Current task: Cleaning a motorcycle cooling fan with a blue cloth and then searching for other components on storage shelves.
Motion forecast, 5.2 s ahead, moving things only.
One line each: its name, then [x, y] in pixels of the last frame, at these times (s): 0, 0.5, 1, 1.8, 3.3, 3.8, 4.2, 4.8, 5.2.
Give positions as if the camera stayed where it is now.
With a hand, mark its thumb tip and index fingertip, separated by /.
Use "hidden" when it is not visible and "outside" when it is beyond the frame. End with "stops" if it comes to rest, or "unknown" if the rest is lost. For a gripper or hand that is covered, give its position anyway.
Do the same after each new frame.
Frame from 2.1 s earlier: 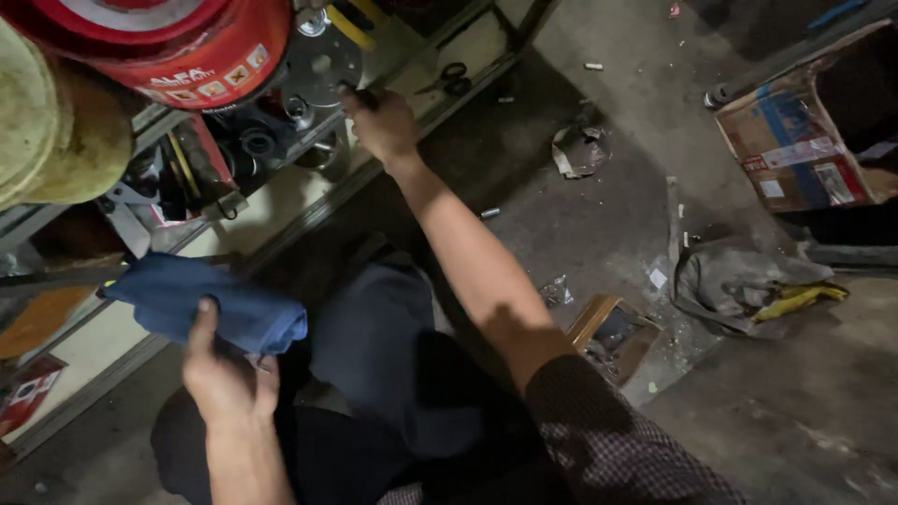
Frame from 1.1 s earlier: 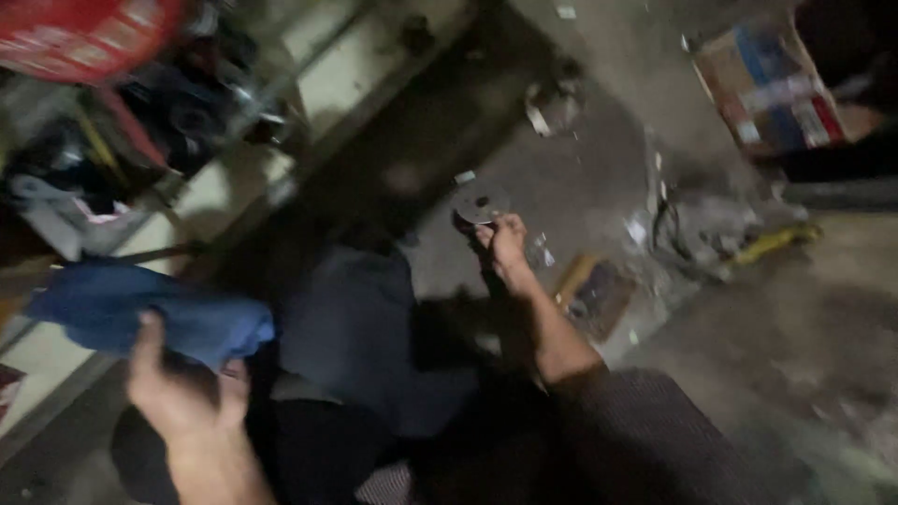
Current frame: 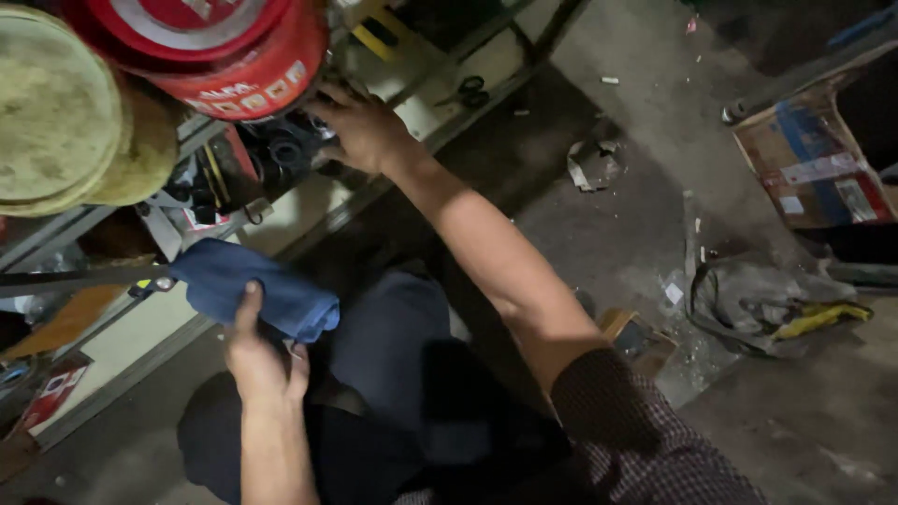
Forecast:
folded blue cloth: [257, 289] [229, 285] [219, 315] [232, 328] [248, 337] [219, 321] [242, 315] [269, 314] [278, 303]
small black metal fitting: [323, 129] [440, 158] hidden hidden [515, 255] stops
yellow-handled pliers: [376, 28] [376, 28] [376, 28] hidden [386, 150] [506, 269] [496, 290] [489, 319] [489, 319]
left hand: [250, 286]/[251, 271] [229, 284]/[233, 268] [219, 315]/[225, 292] [228, 329]/[233, 320] [246, 337]/[246, 322] [222, 319]/[230, 302] [240, 314]/[246, 300] [269, 314]/[268, 306] [280, 305]/[270, 298]
right hand: [324, 150]/[303, 94] [435, 168]/[440, 150] [464, 250]/[479, 236] [328, 57]/[324, 20] [403, 168]/[378, 132] [499, 284]/[505, 267] [499, 283]/[504, 259] [390, 69]/[391, 31] [410, 19]/outside

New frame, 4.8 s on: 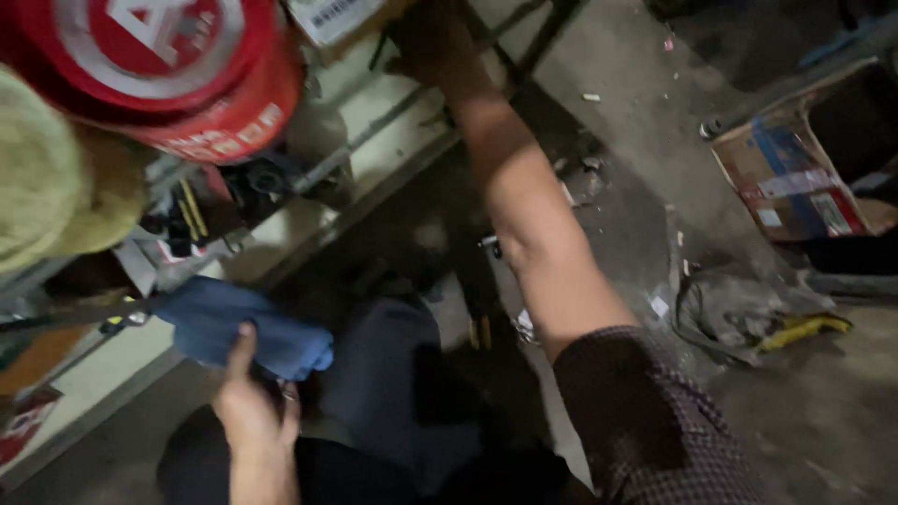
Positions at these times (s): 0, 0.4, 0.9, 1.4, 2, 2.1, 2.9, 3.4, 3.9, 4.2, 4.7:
folded blue cloth: [244, 327] [252, 317] [262, 321] [257, 307] [276, 307] [276, 305] [273, 304] [213, 299] [247, 294] [267, 308] [287, 326]
small black rectangular part: hidden hidden [510, 140] [547, 324] [567, 275] stops
crumpled clear plastic bag: hidden hidden hidden hidden hidden hidden [502, 88] [574, 239] [637, 273] stops
left hand: [242, 328]/[244, 318] [254, 320]/[244, 311] [258, 323]/[250, 305] [259, 309]/[250, 288] [276, 309]/[264, 287] [276, 308]/[266, 290] [273, 303]/[264, 284] [215, 297]/[217, 276] [252, 297]/[245, 276] [272, 311]/[268, 301] [291, 330]/[278, 316]
right hand: [385, 60]/[387, 18] [408, 6]/outside [500, 153]/[512, 118] [540, 325]/[544, 310] [473, 90]/[484, 70] [455, 49]/[466, 21] [499, 76]/[496, 50] [580, 230]/[574, 242] [478, 136]/[506, 120] [408, 25]/outside outside

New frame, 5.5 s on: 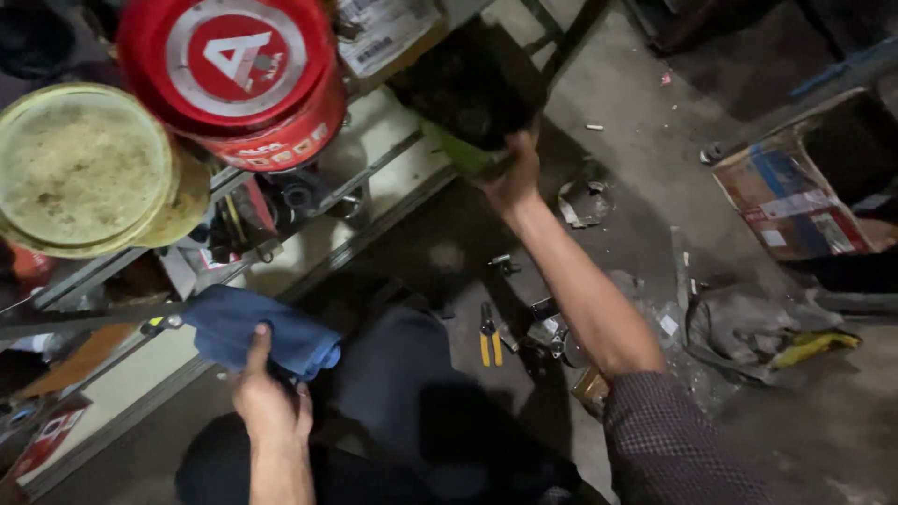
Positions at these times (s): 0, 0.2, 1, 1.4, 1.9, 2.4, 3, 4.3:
folded blue cloth: [261, 331] [249, 342] [230, 347] [226, 343] [226, 343] [237, 326] [257, 315] [289, 287]
green box of parts and wires: [470, 98] [472, 122] [600, 255] [582, 273] stops
white ring in clear packet: hidden hidden hidden hidden hidden hidden [404, 139] [452, 363]
left hand: [262, 329]/[256, 320] [252, 338]/[242, 324] [238, 342]/[246, 317] [232, 341]/[238, 321] [221, 336]/[233, 318] [234, 317]/[245, 305] [248, 309]/[253, 293] [282, 279]/[284, 267]
right hand: [521, 127]/[495, 109] [535, 178]/[517, 167] [606, 286]/[583, 277] [601, 275]/[631, 283] [387, 145]/[395, 129] unknown

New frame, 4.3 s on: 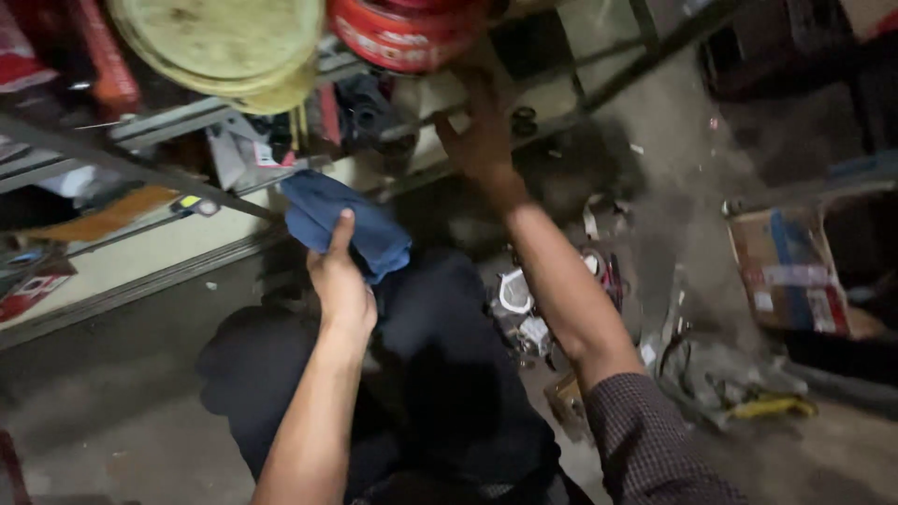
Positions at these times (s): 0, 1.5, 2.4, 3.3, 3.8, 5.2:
folded blue cloth: [345, 224] [332, 243] [305, 211] [238, 263] [246, 259] [238, 229]
dark round motorcycle part: hidden [524, 105] [564, 308] hidden hidden [539, 271]
bunch of yellowish rods and flat packet: [297, 129] [297, 129] [297, 129] [284, 138] [278, 142] [574, 286]
left hand: [343, 215]/[339, 205] [332, 231]/[332, 224] [307, 206]/[300, 194] [233, 255]/[227, 246] [241, 251]/[236, 243] [246, 223]/[237, 208]
right hand: [436, 119]/[455, 80] [549, 67]/[530, 47] [568, 307]/[573, 303] [238, 156]/[247, 139] [301, 147]/[300, 135] [558, 276]/[556, 276]

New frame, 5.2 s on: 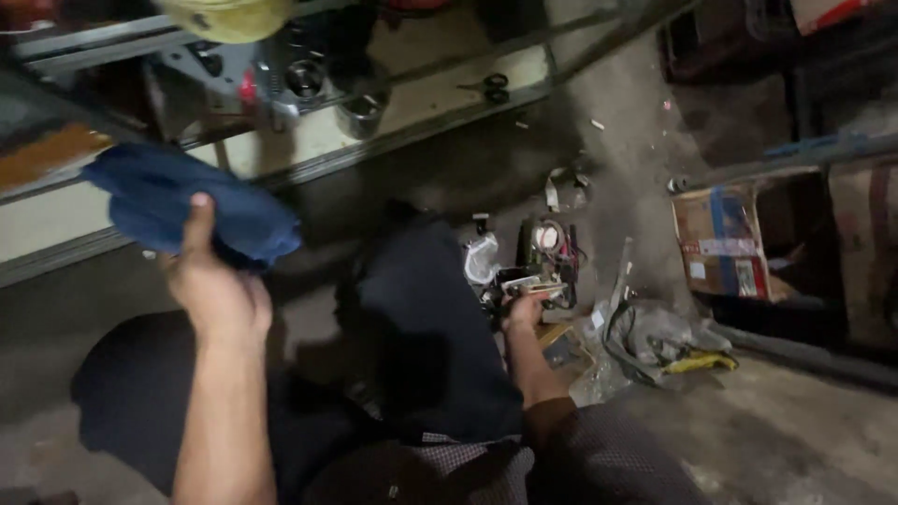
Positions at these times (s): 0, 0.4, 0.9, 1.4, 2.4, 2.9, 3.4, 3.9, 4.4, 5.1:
folded blue cloth: [194, 205] [168, 223] [96, 258] [89, 264] [112, 263] [99, 274] [74, 264] [104, 254] [124, 240] [118, 251]
bunch of yellowish rods and flat packet: [533, 288] [509, 227] [460, 235] stops
long black strip: hidden hidden hidden hidden hidden [196, 130] [360, 147] [498, 272] [489, 236] [489, 236]
packaged grey metal bracket: [213, 77] [213, 77] [213, 77] [213, 77] [213, 77] [213, 77] [213, 77] [213, 77] [213, 77] [128, 101]
left hand: [203, 200]/[194, 183] [161, 208]/[175, 205] [86, 251]/[78, 244] [88, 254]/[76, 242] [109, 259]/[102, 240] [97, 268]/[89, 251] [82, 259]/[67, 242] [100, 243]/[96, 227] [124, 233]/[119, 221] [119, 248]/[104, 228]
right hand: [520, 278]/[517, 277] [504, 253]/[527, 251] [385, 227]/[391, 225] [227, 120]/[222, 91] [240, 117]/[240, 114] [242, 110]/[240, 96] [417, 187]/[426, 174] [505, 290]/[514, 285] [391, 209]/[399, 190] [173, 154]/[147, 56]

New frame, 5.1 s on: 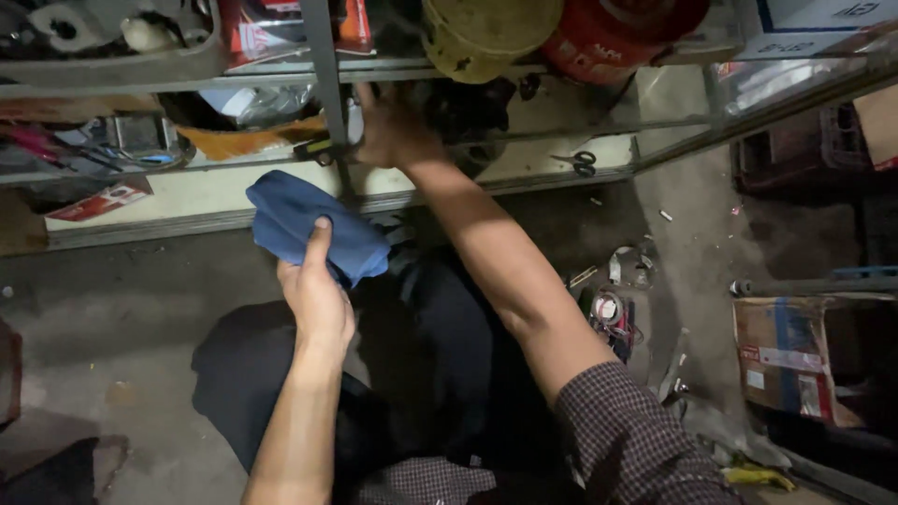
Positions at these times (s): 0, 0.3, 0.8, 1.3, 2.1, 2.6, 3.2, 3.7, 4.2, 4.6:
folded blue cloth: [317, 227] [313, 230] [320, 226] [303, 220] [245, 278] [254, 294] [268, 279] [344, 226] [348, 227] [337, 229]
packaged grey metal bracket: [367, 114] [359, 115] [341, 112] [335, 107] [265, 129] [380, 174] [613, 298] [540, 359] [575, 370] hidden
left hand: [321, 225]/[310, 206] [317, 225]/[305, 204] [324, 223]/[312, 204] [305, 223]/[289, 207] [225, 268]/[240, 258] [230, 290]/[241, 274] [259, 308]/[232, 289] [351, 225]/[342, 210] [353, 227]/[341, 212] [341, 228]/[332, 212]
right hand: [350, 153]/[355, 72] [361, 134]/[363, 72] [345, 126]/[335, 81] [338, 93]/[323, 58] [253, 116]/[240, 85] [323, 191]/[344, 119] [591, 313]/[611, 275] [546, 361]/[545, 344] [508, 224]/[534, 185] [430, 113]/[506, 59]

